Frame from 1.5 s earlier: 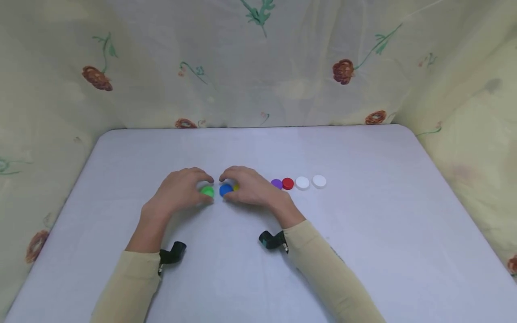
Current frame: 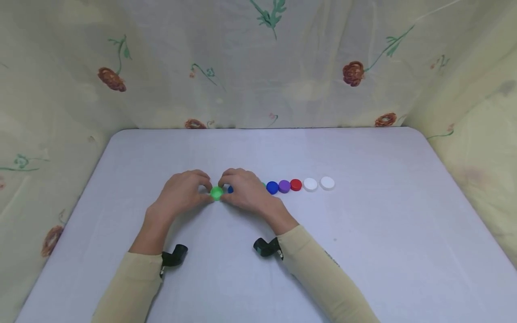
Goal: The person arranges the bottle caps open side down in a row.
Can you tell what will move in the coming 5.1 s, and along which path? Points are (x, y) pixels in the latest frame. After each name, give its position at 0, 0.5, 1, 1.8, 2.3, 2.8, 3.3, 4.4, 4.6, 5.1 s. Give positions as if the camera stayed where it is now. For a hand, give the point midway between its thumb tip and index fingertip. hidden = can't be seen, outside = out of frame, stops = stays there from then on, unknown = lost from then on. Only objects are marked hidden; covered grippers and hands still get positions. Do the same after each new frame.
light green bottle cap: (217, 193) (217, 190) (218, 186) (216, 184) (217, 185) (218, 185) (217, 184) (220, 181) (221, 183) (220, 189)
left hand: (220, 193) (222, 190) (224, 188) (224, 186) (224, 187) (224, 185) (224, 185) (226, 186) (227, 185) (225, 189)
right hand: (228, 191) (228, 188) (229, 186) (230, 184) (230, 182) (228, 181) (228, 180) (231, 181) (232, 183) (231, 187)

